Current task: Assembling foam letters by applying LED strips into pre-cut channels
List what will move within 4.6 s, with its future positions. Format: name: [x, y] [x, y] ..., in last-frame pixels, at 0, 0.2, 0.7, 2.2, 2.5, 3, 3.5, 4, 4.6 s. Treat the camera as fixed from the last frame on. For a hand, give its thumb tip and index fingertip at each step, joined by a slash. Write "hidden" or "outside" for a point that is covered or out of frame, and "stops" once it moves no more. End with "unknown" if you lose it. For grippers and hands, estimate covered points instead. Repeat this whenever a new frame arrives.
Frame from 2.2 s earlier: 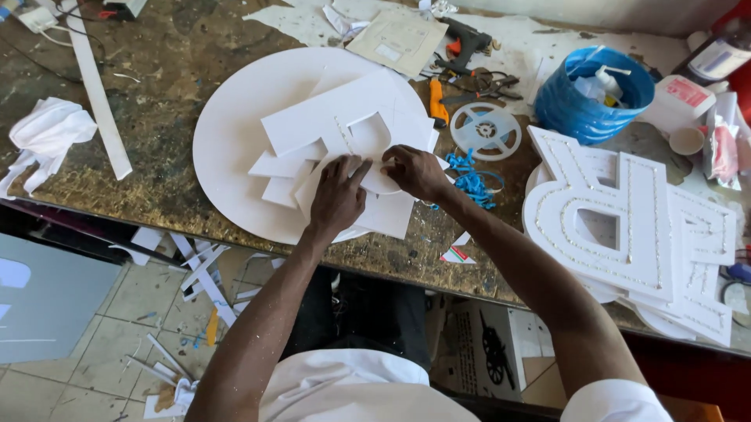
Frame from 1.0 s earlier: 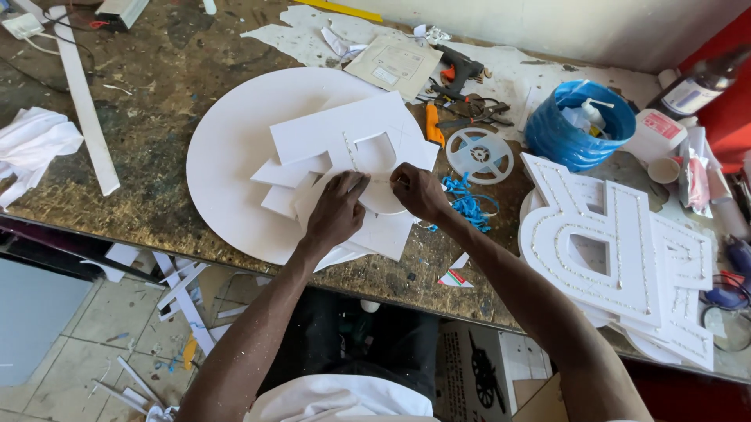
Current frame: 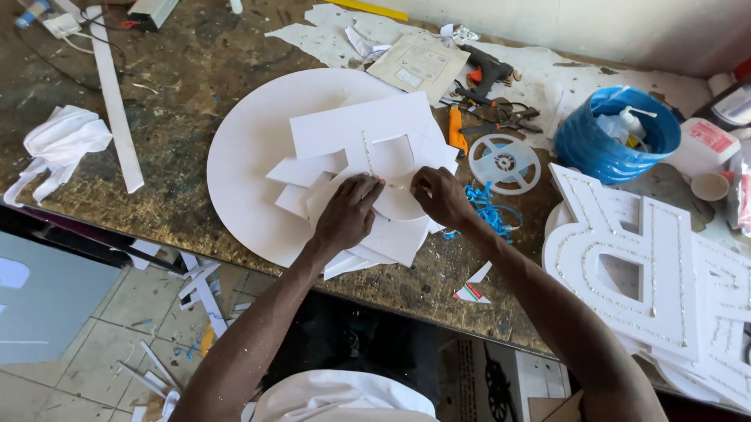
white foam letter R: [365, 150] [364, 156] [368, 158] [367, 159] [368, 158] [369, 157] [366, 155] [366, 157] [378, 182]
white LED strip: [375, 171] [374, 174] [378, 176] [380, 179] [386, 180] [389, 182] [386, 179] [383, 177] [376, 207]
left hand: [368, 207]/[383, 185] [369, 206]/[383, 186] [369, 206]/[386, 184] [368, 205]/[384, 184] [372, 205]/[388, 183] [370, 204]/[387, 182] [368, 202]/[384, 180] [365, 205]/[382, 186] [364, 224]/[377, 207]
right hand: [416, 190]/[414, 186] [417, 192]/[415, 189] [417, 192]/[418, 187] [420, 193]/[417, 184] [422, 191]/[419, 181] [423, 194]/[419, 184] [421, 188]/[415, 179] [420, 192]/[414, 174] [398, 227]/[394, 222]

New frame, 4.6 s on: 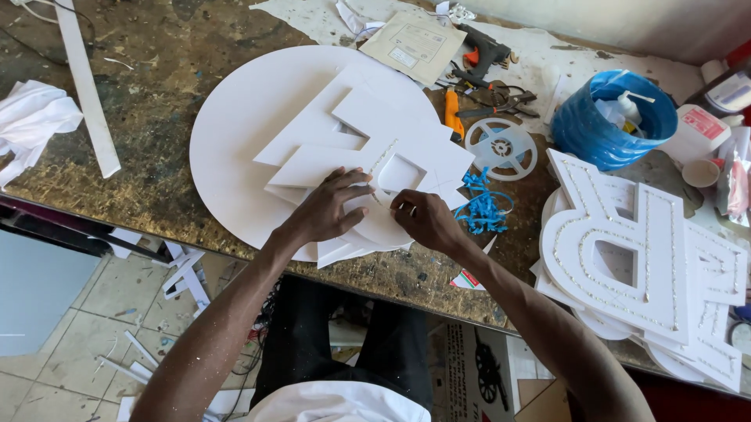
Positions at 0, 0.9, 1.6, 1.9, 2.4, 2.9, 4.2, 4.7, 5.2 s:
white foam letter R: [378, 166] [379, 168] [385, 158] [388, 157] [389, 159] [390, 158] [397, 159] stops
white LED strip: [375, 192] [383, 210] [381, 189] [384, 189] [386, 193] [387, 186] [380, 186] stops
left hand: [364, 209]/[377, 192] [389, 252]/[378, 199] [397, 250]/[378, 196] [393, 241]/[382, 184] [394, 240]/[385, 189] [403, 239]/[385, 195] [383, 241]/[388, 202] [390, 245]/[393, 202] [392, 244]/[395, 206]
right hand: [398, 213]/[394, 208] [414, 209]/[413, 208] [401, 216]/[401, 213] [407, 204]/[407, 201] [407, 207]/[408, 205] [411, 203]/[412, 199] [404, 208]/[409, 205] stops

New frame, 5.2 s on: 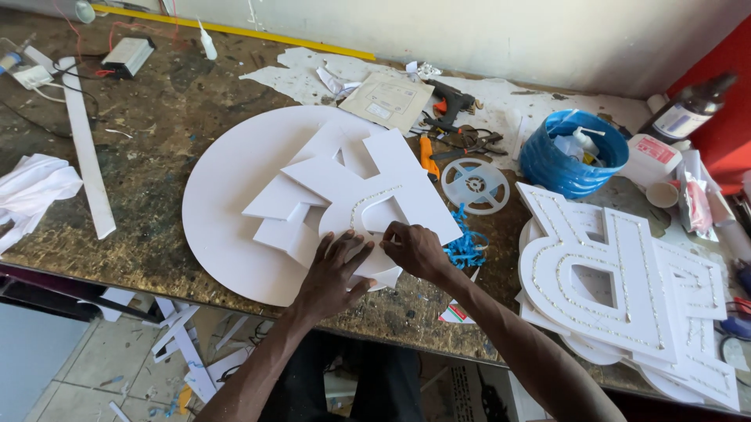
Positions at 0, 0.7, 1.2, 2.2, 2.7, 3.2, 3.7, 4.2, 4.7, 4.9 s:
white foam letter R: [373, 197] [371, 197] [367, 196] [363, 202] [358, 192] [354, 188] [357, 189] [360, 189] stops
white LED strip: [358, 226] [356, 227] [354, 227] [341, 234] [341, 229] [340, 222] [340, 225] [342, 227] [347, 227] [350, 227]
tangle of blue tape backing: [465, 246] [465, 246] [465, 246] [465, 246] [441, 230] [464, 239] stops
left hand: [375, 280]/[374, 243] [374, 277]/[369, 246] [382, 278]/[374, 246] [355, 268]/[341, 244] [331, 250]/[327, 227] [342, 248]/[330, 223] [351, 250]/[335, 222] stops
right hand: [382, 244]/[388, 242] [383, 247]/[386, 244] [379, 242]/[385, 241] [379, 254]/[370, 247] [449, 251]/[436, 256] [379, 247]/[372, 227] [365, 241]/[364, 230] [361, 240]/[358, 232] [367, 236]/[362, 228] [377, 235]/[374, 229]

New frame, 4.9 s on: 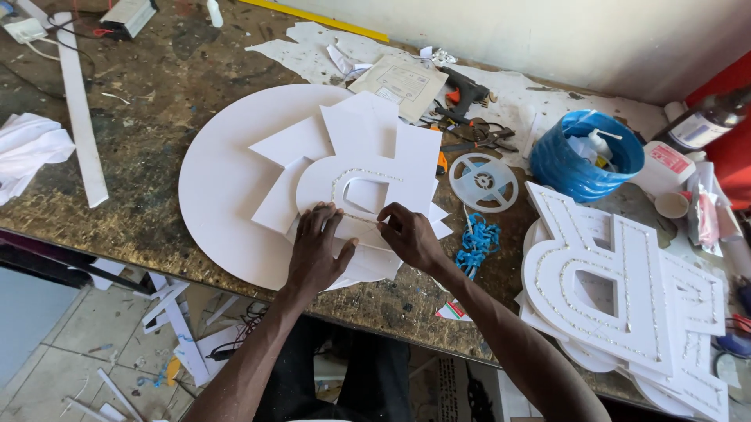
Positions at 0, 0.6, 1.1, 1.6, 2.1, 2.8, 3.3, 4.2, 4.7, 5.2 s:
white foam letter R: [371, 177] [369, 178] [369, 176] [366, 176] [371, 182] [377, 192] [383, 199] stops
left hand: [357, 240]/[342, 213] [353, 240]/[348, 216] [359, 239]/[353, 215] [357, 243]/[358, 217] [362, 242]/[353, 218] [351, 280]/[349, 231] [357, 252]/[348, 212] [360, 259]/[348, 215] [353, 248]/[350, 225] [352, 228]/[351, 230]
right hand: [382, 228]/[380, 222] [380, 227]/[372, 225] [381, 225]/[374, 222] [383, 231]/[382, 224] [373, 240]/[367, 231] [366, 249]/[360, 244] [362, 241]/[355, 239] [358, 245]/[353, 242] [363, 228]/[368, 231] [358, 225]/[371, 225]

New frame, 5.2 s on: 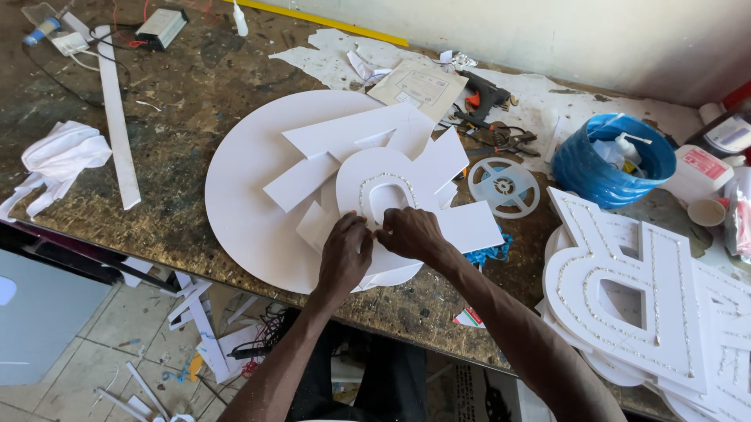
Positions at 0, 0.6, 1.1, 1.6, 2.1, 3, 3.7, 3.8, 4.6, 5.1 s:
white foam letter R: [407, 206] [413, 218] [406, 221] [406, 221] [406, 216] [406, 215] [404, 216] stops
white LED strip: [368, 223] [385, 237] [402, 235] [383, 232] [379, 231] [381, 233] [380, 234] [380, 234] [382, 232] [405, 243]
tangle of blue tape backing: [490, 251] [490, 251] [512, 263] [506, 266] stops
left hand: [371, 234]/[370, 236] [357, 226]/[358, 230] [344, 228]/[348, 227] [348, 225]/[349, 227] [346, 226]/[353, 229] [348, 227]/[353, 232] [346, 227]/[352, 232] [347, 227]/[353, 232] [411, 278]/[408, 246] [402, 293]/[407, 243]
right hand: [376, 231]/[389, 231] [427, 254]/[427, 258] [605, 264]/[582, 243] [419, 247]/[414, 231] [427, 239]/[412, 239] [428, 247]/[413, 248] [429, 248]/[412, 248] [429, 248]/[413, 248] [428, 256]/[418, 254] [438, 276]/[436, 278]

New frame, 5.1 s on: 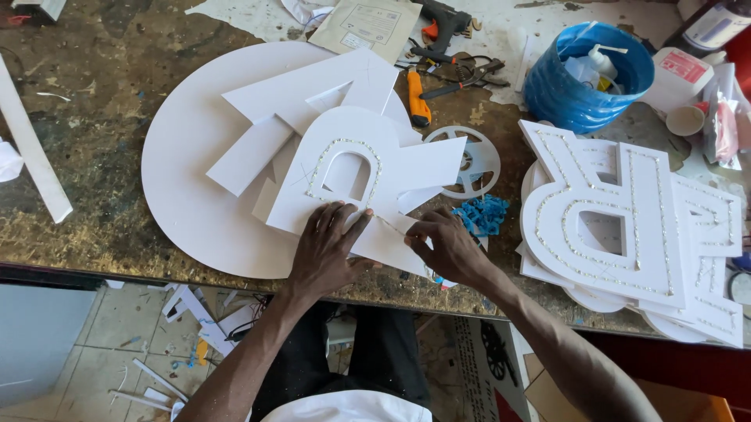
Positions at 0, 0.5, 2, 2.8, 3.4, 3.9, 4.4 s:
white foam letter R: [366, 188] [333, 179] [317, 181] [323, 186] [318, 212] [324, 223] [323, 225]
white LED strip: [371, 211] [345, 202] [319, 198] [310, 212] [293, 245] [349, 255] [349, 257]
left hand: [377, 264]/[372, 211] [360, 248]/[339, 200] [343, 256]/[332, 205] [382, 203]/[384, 190] [396, 185]/[394, 171] [391, 177]/[387, 173] [383, 172]/[385, 173]
right hand: [411, 241]/[410, 242] [415, 237]/[407, 225] [337, 259]/[335, 213] [404, 205]/[410, 177] [408, 173]/[404, 177] [400, 166]/[400, 170] [401, 178]/[396, 178]

